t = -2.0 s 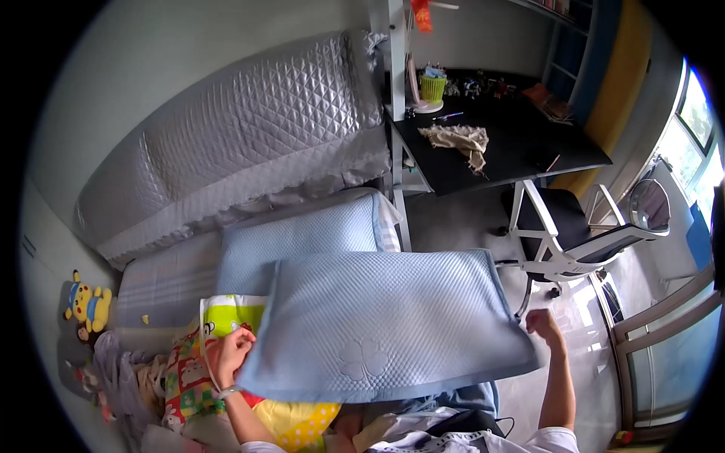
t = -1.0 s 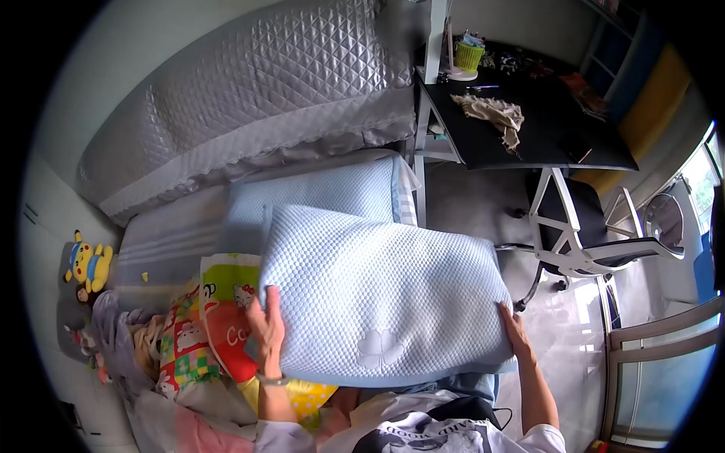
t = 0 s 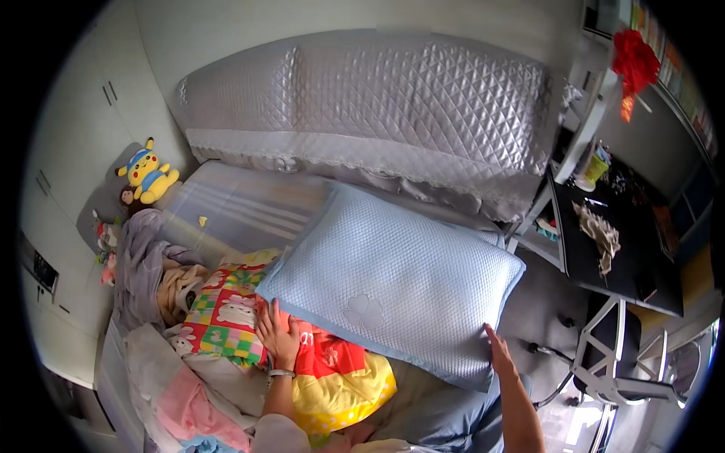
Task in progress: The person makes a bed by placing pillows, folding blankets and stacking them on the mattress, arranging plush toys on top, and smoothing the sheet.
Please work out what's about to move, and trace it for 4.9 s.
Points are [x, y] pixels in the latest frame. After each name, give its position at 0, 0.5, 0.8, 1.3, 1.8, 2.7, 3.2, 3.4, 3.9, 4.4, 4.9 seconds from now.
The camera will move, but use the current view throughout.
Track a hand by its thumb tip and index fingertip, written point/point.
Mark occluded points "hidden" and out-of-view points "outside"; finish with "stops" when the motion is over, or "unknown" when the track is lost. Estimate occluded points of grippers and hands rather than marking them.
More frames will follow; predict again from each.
light blue quilted pillow: [394, 283] [396, 284] [409, 274] [348, 137] [222, 192] stops
colorful striped cartoon blanket: [334, 374] [334, 374] [334, 374] [334, 374] [334, 374] [354, 370] [449, 390] [449, 387] [475, 396] [517, 415] [537, 424]
left hand: [290, 319]/[274, 301] [297, 319]/[278, 301] [297, 317]/[279, 303] [297, 322]/[287, 309] [301, 326]/[289, 311] [427, 383]/[439, 370] [425, 417]/[402, 382] [445, 410]/[428, 379] [476, 365]/[497, 356] [528, 421]/[535, 393] [534, 409]/[541, 394]
right hand: [485, 330]/[484, 336] [490, 324]/[475, 320] [499, 284]/[473, 270] [371, 116]/[361, 112] [265, 199]/[269, 195] [461, 362]/[438, 364] [558, 364]/[549, 355] [548, 367]/[551, 360] [490, 436]/[481, 421] [562, 386]/[557, 380] [549, 413]/[555, 396]

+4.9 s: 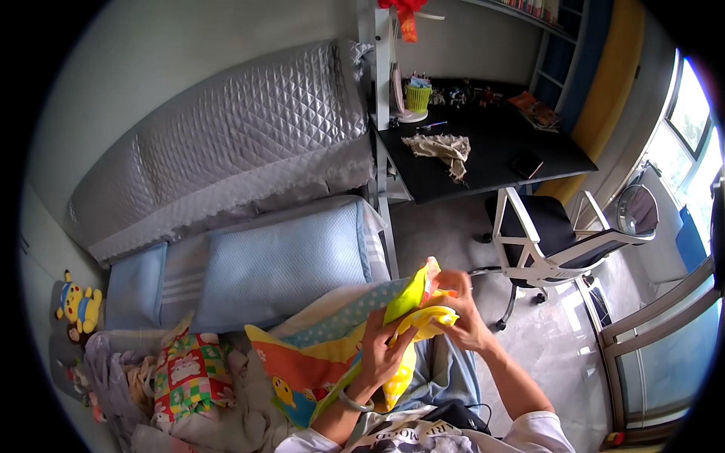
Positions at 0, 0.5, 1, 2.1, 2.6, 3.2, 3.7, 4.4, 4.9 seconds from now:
colorful striped cartoon blanket: [351, 340] [380, 322] [466, 305] [366, 302] [371, 332] [377, 337] [446, 335] [448, 340] [394, 328]
left hand: [416, 331]/[413, 314] [404, 357]/[401, 337] [383, 381]/[378, 360] [170, 320]/[176, 334] [262, 392]/[269, 388] [264, 361]/[266, 365] [493, 380]/[508, 366] [415, 324]/[408, 304] [364, 372]/[362, 344]
right hand: [432, 328]/[427, 310] [517, 241]/[515, 224] [630, 208]/[654, 191] [587, 299]/[585, 288] [525, 377]/[520, 376] [388, 391]/[378, 373] [469, 380]/[456, 369] [497, 346]/[499, 338] [428, 371]/[428, 367]

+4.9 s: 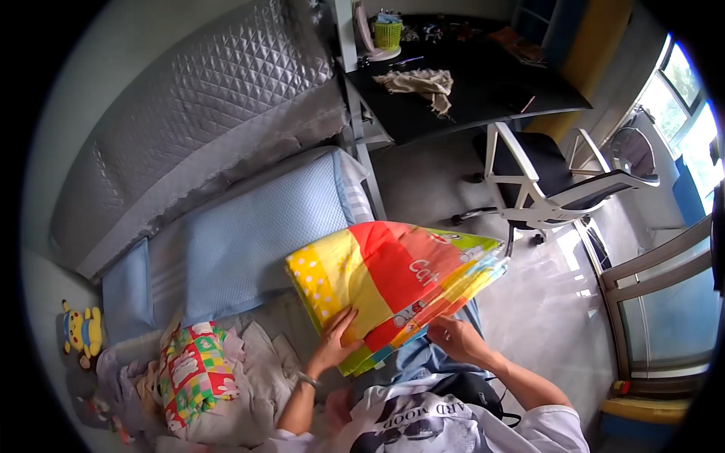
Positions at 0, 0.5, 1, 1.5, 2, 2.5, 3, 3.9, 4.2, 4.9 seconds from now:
colorful striped cartoon blanket: [387, 289] [384, 284] [386, 286] [390, 283] [386, 284] [390, 284] [401, 276] [396, 280] [398, 244] [402, 295]
left hand: [362, 342]/[355, 311] [355, 352]/[356, 345] [354, 357]/[354, 349] [364, 358]/[362, 350] [353, 354]/[350, 347] [351, 348]/[347, 340] [363, 355]/[365, 352] [362, 346]/[381, 321] [300, 284]/[303, 258] [388, 310]/[385, 280]
right hand: [431, 335]/[431, 330] [392, 343]/[386, 335] [412, 338]/[399, 327] [432, 320]/[421, 312] [491, 260]/[488, 253] [493, 261]/[485, 252] [512, 261]/[508, 257] [494, 267]/[492, 255] [516, 235]/[514, 222] [445, 288]/[444, 257]

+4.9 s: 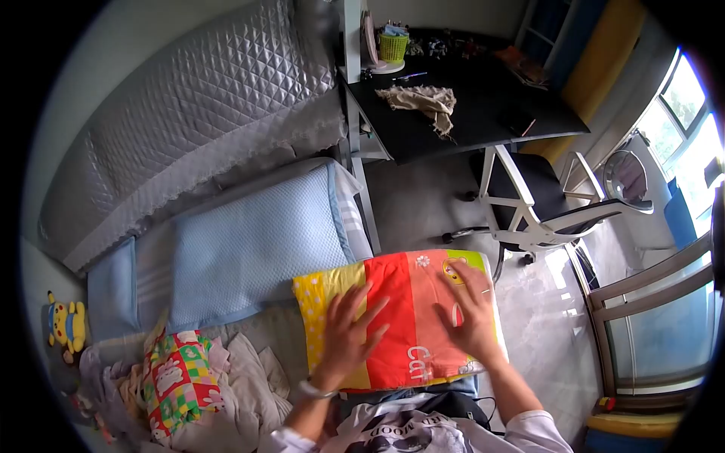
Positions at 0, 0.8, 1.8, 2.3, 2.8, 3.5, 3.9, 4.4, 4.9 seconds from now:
colorful striped cartoon blanket: [397, 320] [392, 319] [392, 318] [393, 318] [394, 321] [396, 313] [398, 316] [397, 325] [318, 336]
left hand: [381, 334]/[380, 304] [310, 284]/[303, 294] [305, 274]/[301, 271] [335, 265]/[320, 250] [317, 311]/[292, 303] [322, 335]/[321, 328] [334, 377]/[332, 363] [332, 371]/[330, 353] [276, 400]/[274, 375]
right hand: [440, 314]/[442, 284] [436, 319]/[436, 295] [393, 361]/[383, 341] [415, 269]/[419, 250] [486, 311]/[475, 318] [492, 316]/[489, 310] [500, 332]/[495, 324] [525, 322]/[481, 315] [393, 324]/[392, 304]

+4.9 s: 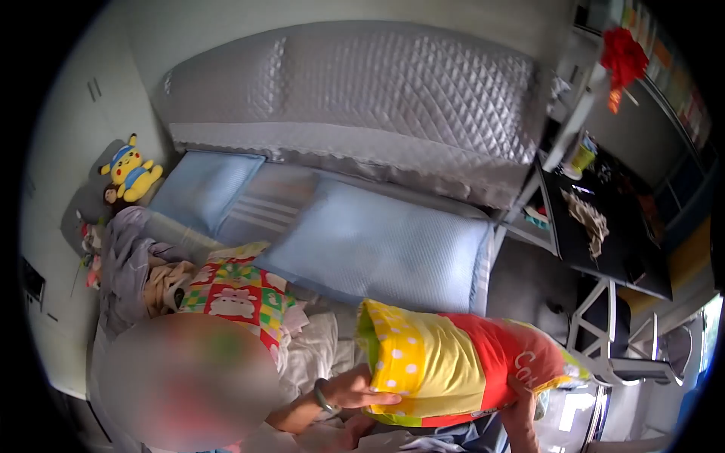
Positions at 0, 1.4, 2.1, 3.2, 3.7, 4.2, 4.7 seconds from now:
colorful striped cartoon blanket: [459, 365] [252, 205] [259, 204] [259, 204] [259, 202] [263, 212] [251, 218]
red and green checkered bunny blanket: [236, 294] [236, 294] [236, 294] [370, 305] [379, 262] stops
left hand: [395, 402]/[407, 380] [262, 275]/[257, 269] [262, 273]/[258, 271] [327, 338]/[328, 312] [243, 243]/[236, 246] [246, 249]/[235, 249] [252, 256]/[234, 245]
right hand: [510, 381]/[513, 366] [266, 206]/[267, 205] [298, 298]/[290, 291] [387, 309]/[380, 296] [349, 202]/[348, 179] [306, 157]/[315, 166] [288, 172]/[291, 153]

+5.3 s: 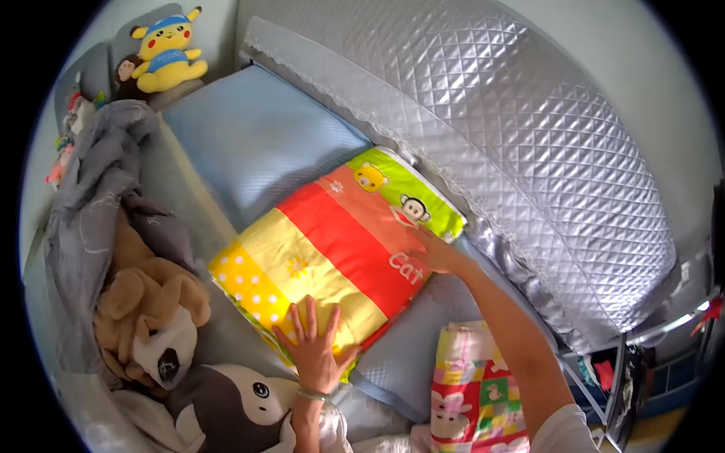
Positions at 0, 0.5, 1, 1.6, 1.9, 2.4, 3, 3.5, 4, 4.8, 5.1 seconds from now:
red and green checkered bunny blanket: [476, 391] [474, 402] outside outside outside outside outside outside outside hidden hidden
left hand: [358, 351]/[337, 309] [361, 345]/[345, 308] outside outside outside outside outside unknown
right hand: [404, 263]/[407, 231] [512, 436]/[525, 422] outside outside outside outside outside outside unknown

